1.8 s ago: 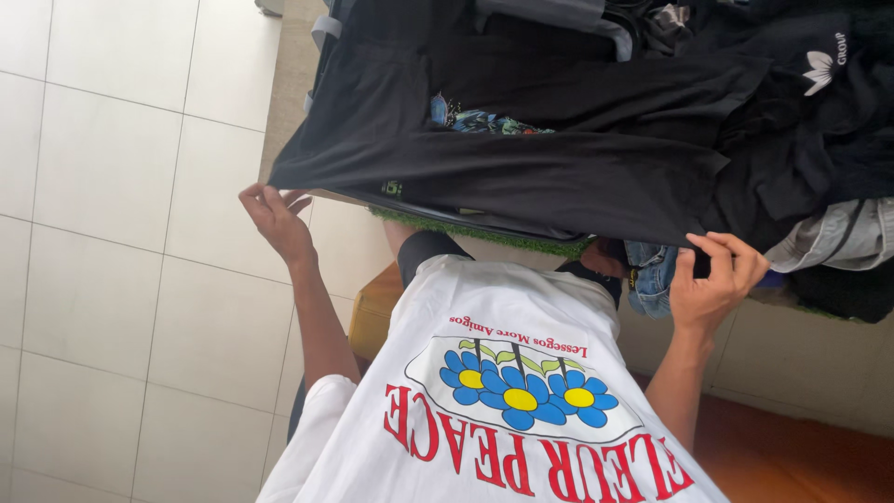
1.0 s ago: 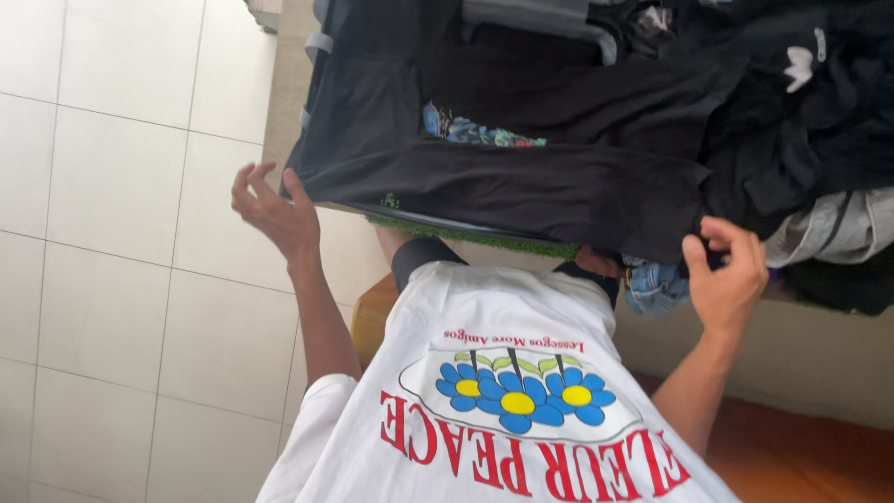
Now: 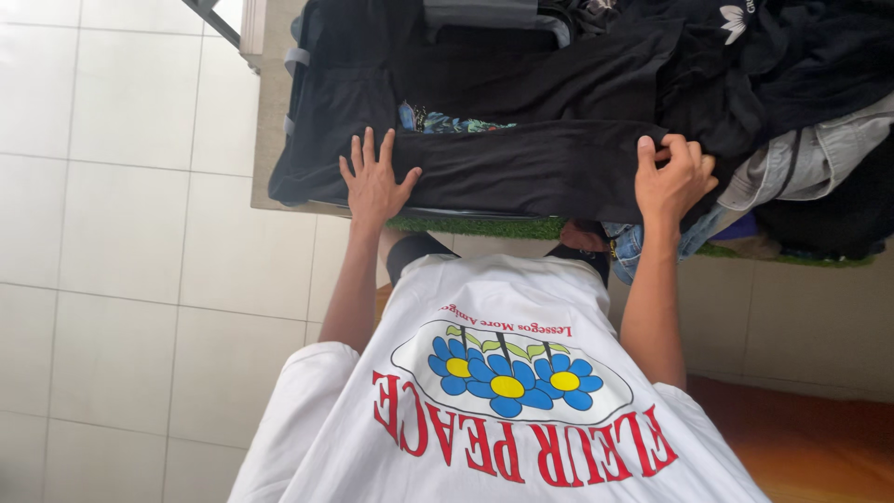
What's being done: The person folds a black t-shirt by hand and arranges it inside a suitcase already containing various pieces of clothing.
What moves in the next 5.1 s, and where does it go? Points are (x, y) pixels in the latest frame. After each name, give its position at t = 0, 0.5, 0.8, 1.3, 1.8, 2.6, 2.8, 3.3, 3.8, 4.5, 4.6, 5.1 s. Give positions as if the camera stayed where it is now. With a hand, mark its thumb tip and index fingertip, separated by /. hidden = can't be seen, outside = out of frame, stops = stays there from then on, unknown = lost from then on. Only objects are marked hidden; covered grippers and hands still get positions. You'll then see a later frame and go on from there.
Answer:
black t-shirt: (475, 129) (480, 114) (469, 110) (465, 104) (464, 108) (481, 122) (482, 121) (478, 115) (476, 124) (474, 120) (480, 121) (479, 125)
left hand: (417, 173)/(386, 132) (474, 129)/(442, 84) (616, 52)/outside (669, 31)/(671, 20) (664, 30)/outside (395, 111)/(369, 79) (392, 111)/(368, 80) (363, 121)/(345, 85) (364, 174)/(331, 143) (387, 99)/(369, 73) (401, 99)/(377, 69) (409, 102)/(376, 67)
right hand: (638, 143)/(653, 149) (634, 107)/(670, 86) (631, 108)/(650, 108) (647, 132)/(664, 141) (648, 147)/(667, 142) (666, 120)/(676, 120) (659, 125)/(670, 123) (660, 126)/(672, 127) (661, 126)/(672, 124) (472, 16)/outside outside outside

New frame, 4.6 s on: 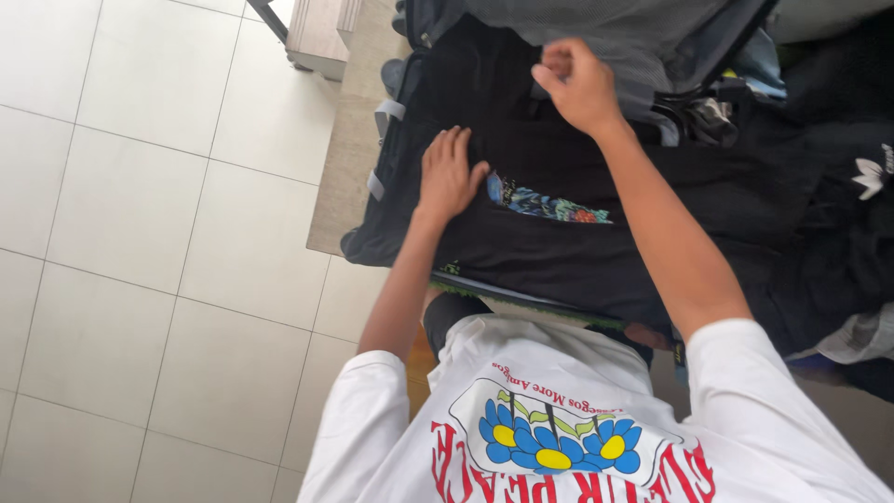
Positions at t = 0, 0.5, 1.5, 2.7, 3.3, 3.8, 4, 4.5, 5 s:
black t-shirt: (562, 203) (557, 203) (574, 227) (600, 229) (590, 235) (566, 243) (562, 243) (551, 243) (562, 238)
left hand: (484, 163)/(466, 128) (490, 166)/(464, 124) (380, 138)/(397, 139) (402, 186)/(370, 162) (351, 170)/(355, 167) (355, 248)/(335, 240) (379, 245)/(340, 227) (353, 257)/(339, 244) (411, 147)/(395, 122)
right hand: (538, 71)/(553, 50) (484, 40)/(493, 13) (417, 265)/(416, 242) (778, 177)/(801, 171) (815, 213)/(827, 212) (733, 334)/(740, 319) (697, 329)/(717, 309) (686, 292)/(698, 286) (723, 256)/(748, 249)

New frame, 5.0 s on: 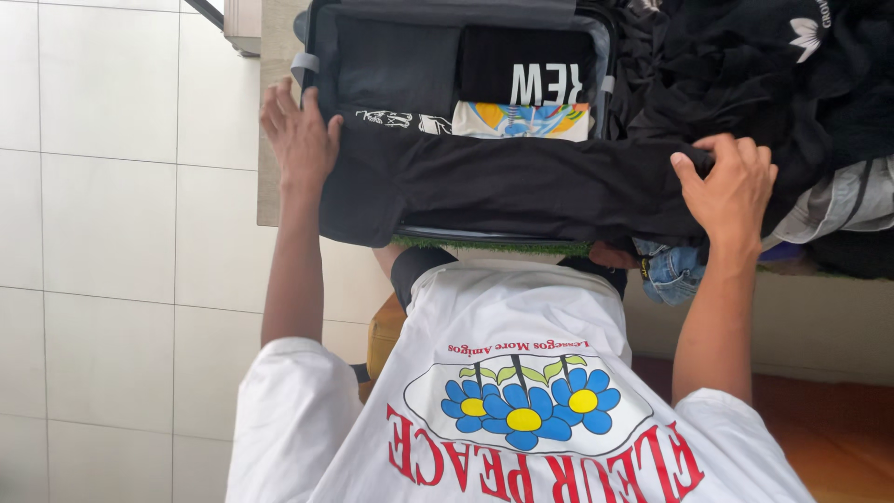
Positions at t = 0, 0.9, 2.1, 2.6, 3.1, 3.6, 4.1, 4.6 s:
black t-shirt: (510, 183) (555, 99) (565, 121) (557, 124) (557, 121) (560, 118) (556, 122) (565, 107)
left hand: (333, 121)/(308, 98) (346, 22)/(326, 19) (362, 203)/(351, 159) (351, 203)/(351, 173) (341, 180)/(346, 173) (325, 86)/(327, 88) (343, 99)/(328, 94) (423, 136)/(402, 94)
right hand: (677, 164)/(700, 151) (791, 52)/(811, 49) (582, 159)/(590, 140) (426, 199)/(415, 174) (429, 188)/(418, 176) (417, 97)/(429, 99) (441, 101)/(452, 93) (656, 120)/(699, 72)

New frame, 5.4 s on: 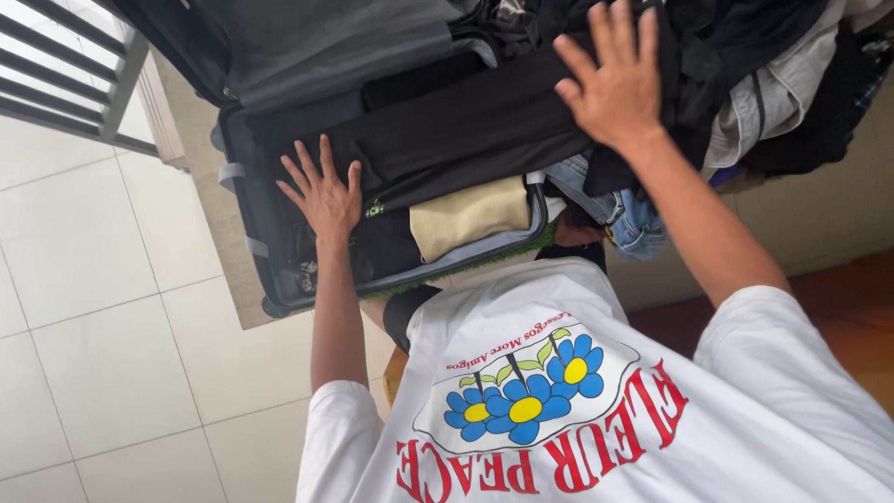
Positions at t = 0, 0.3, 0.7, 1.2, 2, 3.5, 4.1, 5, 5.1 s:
black t-shirt: (468, 133) (471, 125) (484, 117) (483, 120) (481, 122) (410, 143) (411, 146) stops
left hand: (357, 164)/(323, 139) (352, 161)/(321, 138) (348, 155)/(318, 135) (347, 158)/(318, 137) (562, 141)/(535, 96) (561, 176)/(551, 156) (516, 154)/(530, 165) (545, 192)/(536, 190) (538, 184)/(515, 158)
right hand: (562, 86)/(570, 46) (624, 53)/(648, 13) (650, 95)/(681, 78) (650, 83)/(675, 77) (626, 69)/(645, 55) (453, 161)/(451, 127) (501, 72)/(505, 52) (526, 92)/(542, 81) (525, 112)/(545, 101)

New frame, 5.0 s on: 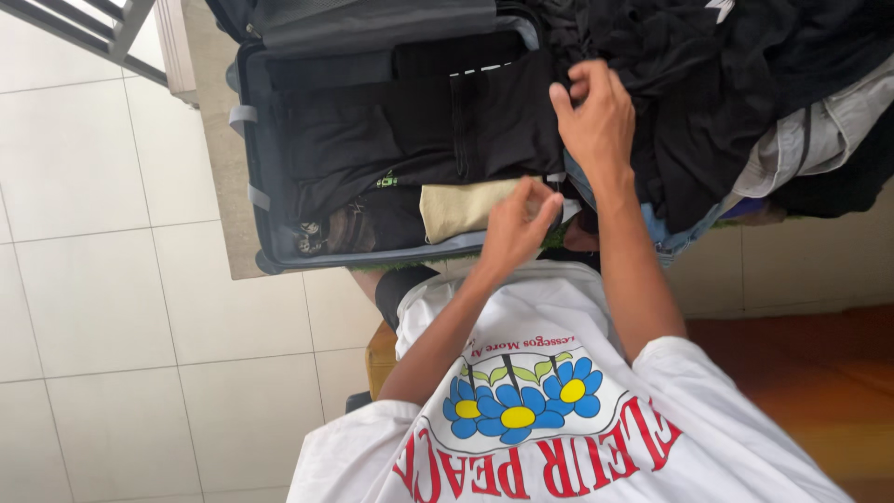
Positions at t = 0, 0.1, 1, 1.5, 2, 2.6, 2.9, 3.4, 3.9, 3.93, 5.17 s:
black t-shirt: (426, 130) (428, 129) (489, 118) (489, 119) (481, 118) (429, 119) (422, 116) (422, 116) (422, 124) (422, 124) (418, 118)
left hand: (557, 194)/(547, 190) (551, 185)/(531, 153) (587, 160)/(610, 122) (587, 164)/(596, 134) (588, 158)/(593, 134) (518, 146)/(513, 137) (465, 142)/(460, 150) (476, 148)/(484, 146) (521, 172)/(490, 155) (528, 168)/(496, 147) (503, 166)/(494, 148)
right hand: (553, 84)/(572, 75) (549, 105)/(571, 96) (628, 80)/(642, 80) (624, 72)/(646, 71) (646, 72)/(618, 46) (534, 35)/(523, 32) (464, 42)/(474, 33) (457, 68)/(467, 58) (539, 90)/(507, 71) (540, 95)/(506, 73) (527, 113)/(499, 82)

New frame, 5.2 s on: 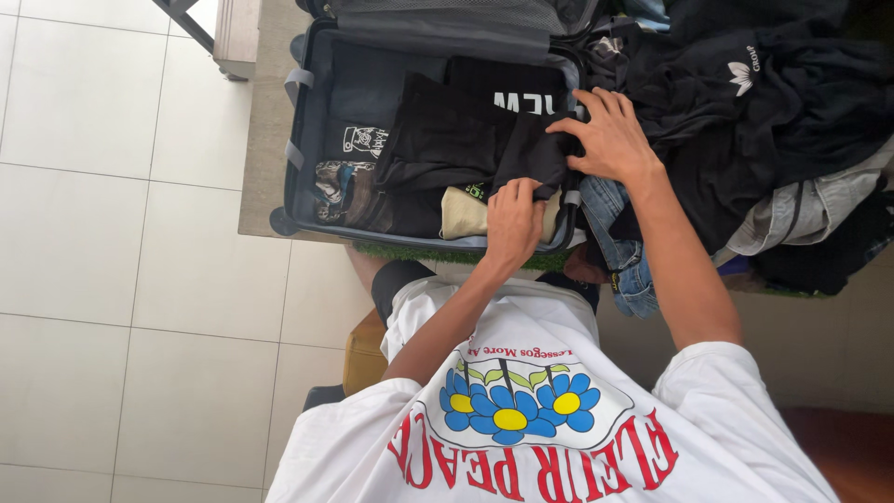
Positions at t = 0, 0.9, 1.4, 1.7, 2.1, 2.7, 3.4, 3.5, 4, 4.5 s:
black t-shirt: (475, 140) (479, 197) (478, 185) (478, 178) (477, 168) (487, 168) (491, 158) (490, 162) (486, 164) (478, 162)
left hand: (541, 201)/(538, 183) (427, 230)/(436, 220) unknown
right hand: (571, 163)/(553, 129) (550, 218)/(552, 202) unknown

